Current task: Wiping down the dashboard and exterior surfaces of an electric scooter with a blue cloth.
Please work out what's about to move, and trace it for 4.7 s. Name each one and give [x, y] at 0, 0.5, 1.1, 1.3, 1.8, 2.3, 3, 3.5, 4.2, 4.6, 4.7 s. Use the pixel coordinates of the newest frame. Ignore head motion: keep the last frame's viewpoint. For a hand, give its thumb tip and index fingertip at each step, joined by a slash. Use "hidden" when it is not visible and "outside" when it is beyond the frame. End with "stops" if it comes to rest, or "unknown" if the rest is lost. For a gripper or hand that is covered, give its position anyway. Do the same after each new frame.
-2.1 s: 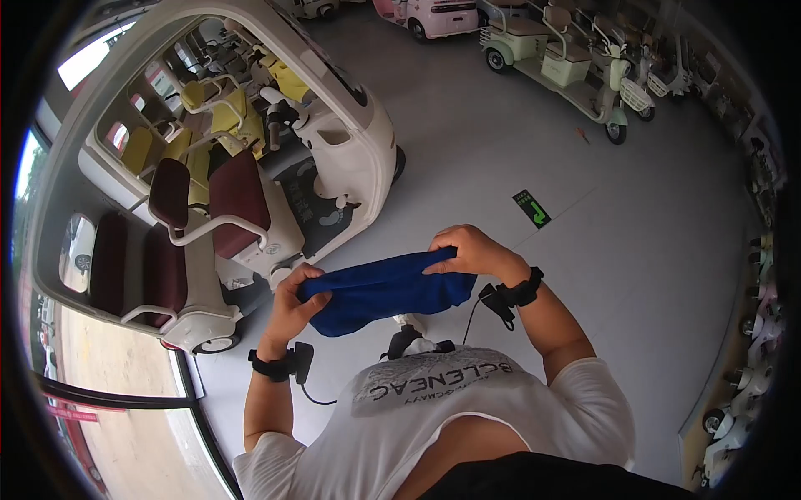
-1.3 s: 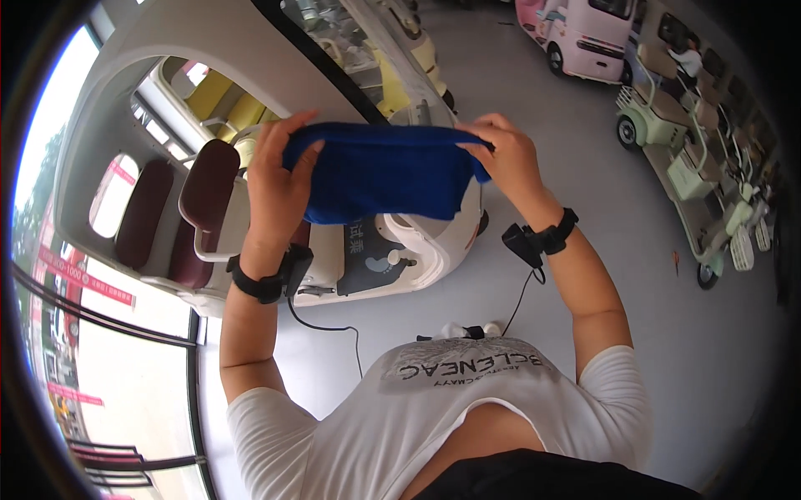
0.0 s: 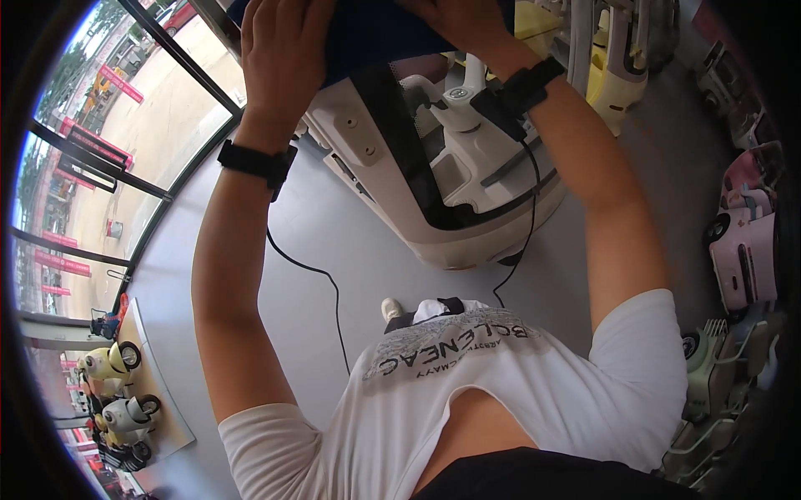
blue cloth: [376, 30] outside outside [395, 31] outside outside outside outside [500, 202] [396, 25] [406, 41]
left hand: [329, 19]/outside outside outside [368, 69]/[348, 12] unknown

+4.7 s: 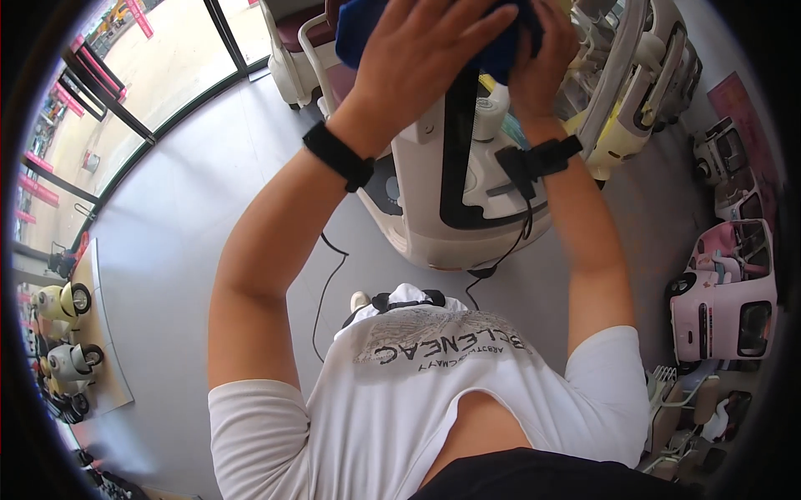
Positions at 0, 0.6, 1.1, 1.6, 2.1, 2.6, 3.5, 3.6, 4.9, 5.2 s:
blue cloth: [491, 44] [486, 44] [481, 45] [484, 136] [382, 13] [523, 96] [469, 125] [469, 128] [562, 87] [557, 107]

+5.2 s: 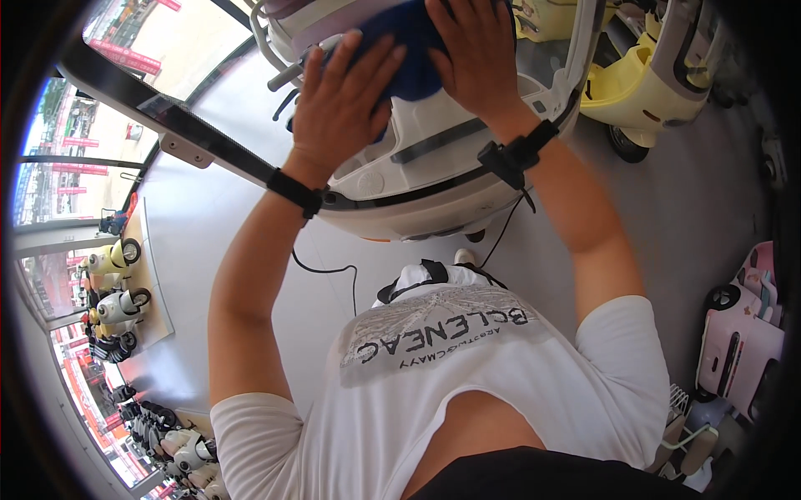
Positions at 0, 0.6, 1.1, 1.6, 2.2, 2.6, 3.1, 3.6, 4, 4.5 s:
blue cloth: [411, 47] [440, 143] outside [335, 109] hidden hidden hidden outside outside [406, 35]
left hand: [382, 100]/[400, 54] [394, 168]/[427, 154] unknown
right hand: [428, 52]/[428, 2] [461, 148]/[454, 115] unknown

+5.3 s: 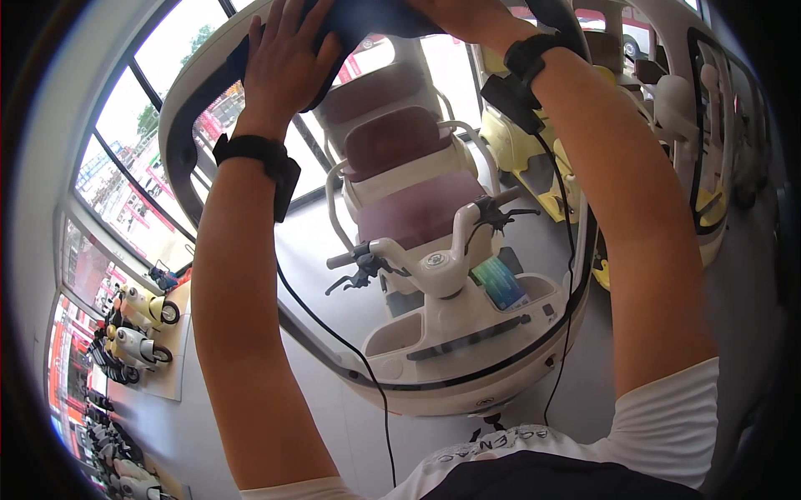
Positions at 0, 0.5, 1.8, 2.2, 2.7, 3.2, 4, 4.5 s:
blue cloth: [363, 18] [407, 88] [493, 6] [525, 91] [470, 174] [372, 12] [451, 126] [438, 80]
left hand: [330, 39]/outside [385, 127]/[378, 74] unknown
right hand: outside [444, 82]/[431, 32] [522, 25]/outside [545, 105]/[557, 64] [506, 175]/[504, 130] outside [486, 120]/[482, 73] [494, 65]/[481, 50]

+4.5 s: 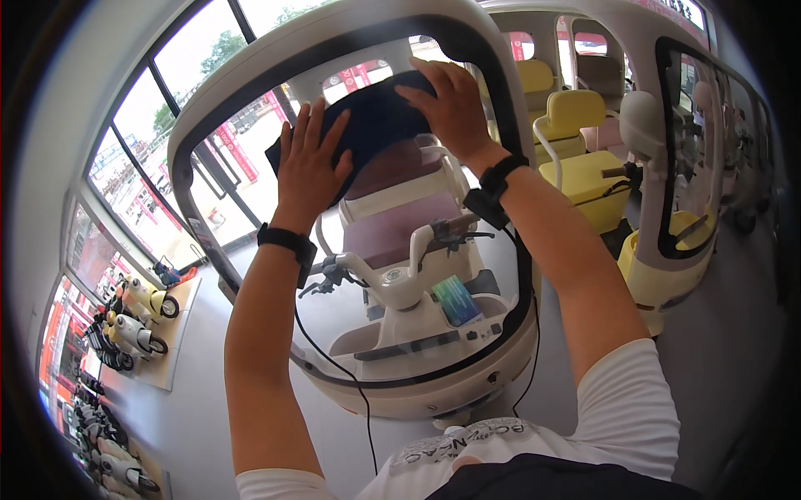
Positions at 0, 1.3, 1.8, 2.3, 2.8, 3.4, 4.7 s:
blue cloth: [372, 120] [454, 268] [412, 140] [437, 242] [453, 317] [398, 176] [437, 366]
left hand: [349, 151]/[350, 111] [427, 286]/[442, 260] [377, 137]/[397, 95] [369, 99]/[388, 62] [422, 338]/[436, 319] [359, 183]/[375, 148] [411, 382]/[417, 371]
right hand: [424, 101]/[408, 91] [483, 265]/[484, 241] [462, 112]/[460, 75] [459, 93]/[460, 55] [478, 315]/[479, 290] [437, 162]/[446, 121] [459, 373]/[462, 353]

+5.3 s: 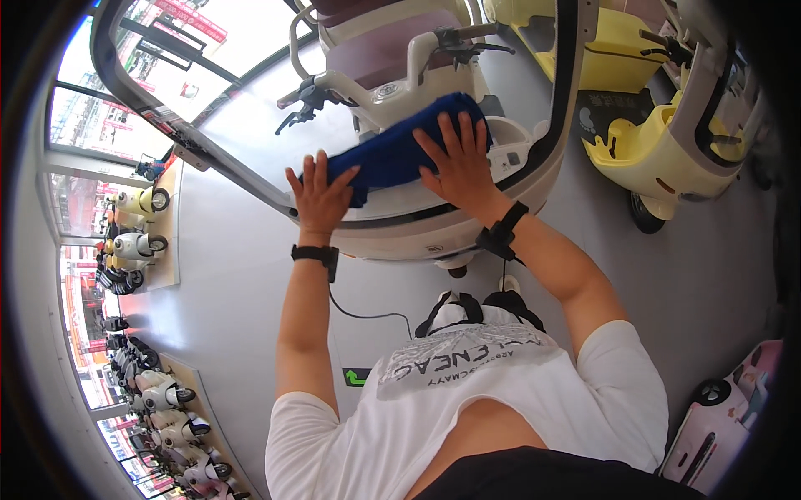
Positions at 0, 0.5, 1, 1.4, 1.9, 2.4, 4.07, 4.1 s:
blue cloth: [390, 154] [362, 148] [402, 224] [332, 173] [305, 150] [367, 226] [414, 243] [422, 241]
left hand: [348, 183]/[355, 166] [331, 176]/[327, 159] [362, 235]/[369, 226] [295, 192]/[308, 176] [284, 172]/[285, 160] [331, 229]/[341, 226] [374, 257]/[387, 245] [383, 256]/[396, 243]
right hand: [423, 170]/[414, 134] [394, 166]/[377, 137] [431, 244]/[422, 224] [364, 185]/[346, 162] [326, 159]/[316, 131] [385, 249]/[395, 229] [455, 258]/[439, 244] [464, 256]/[447, 241]

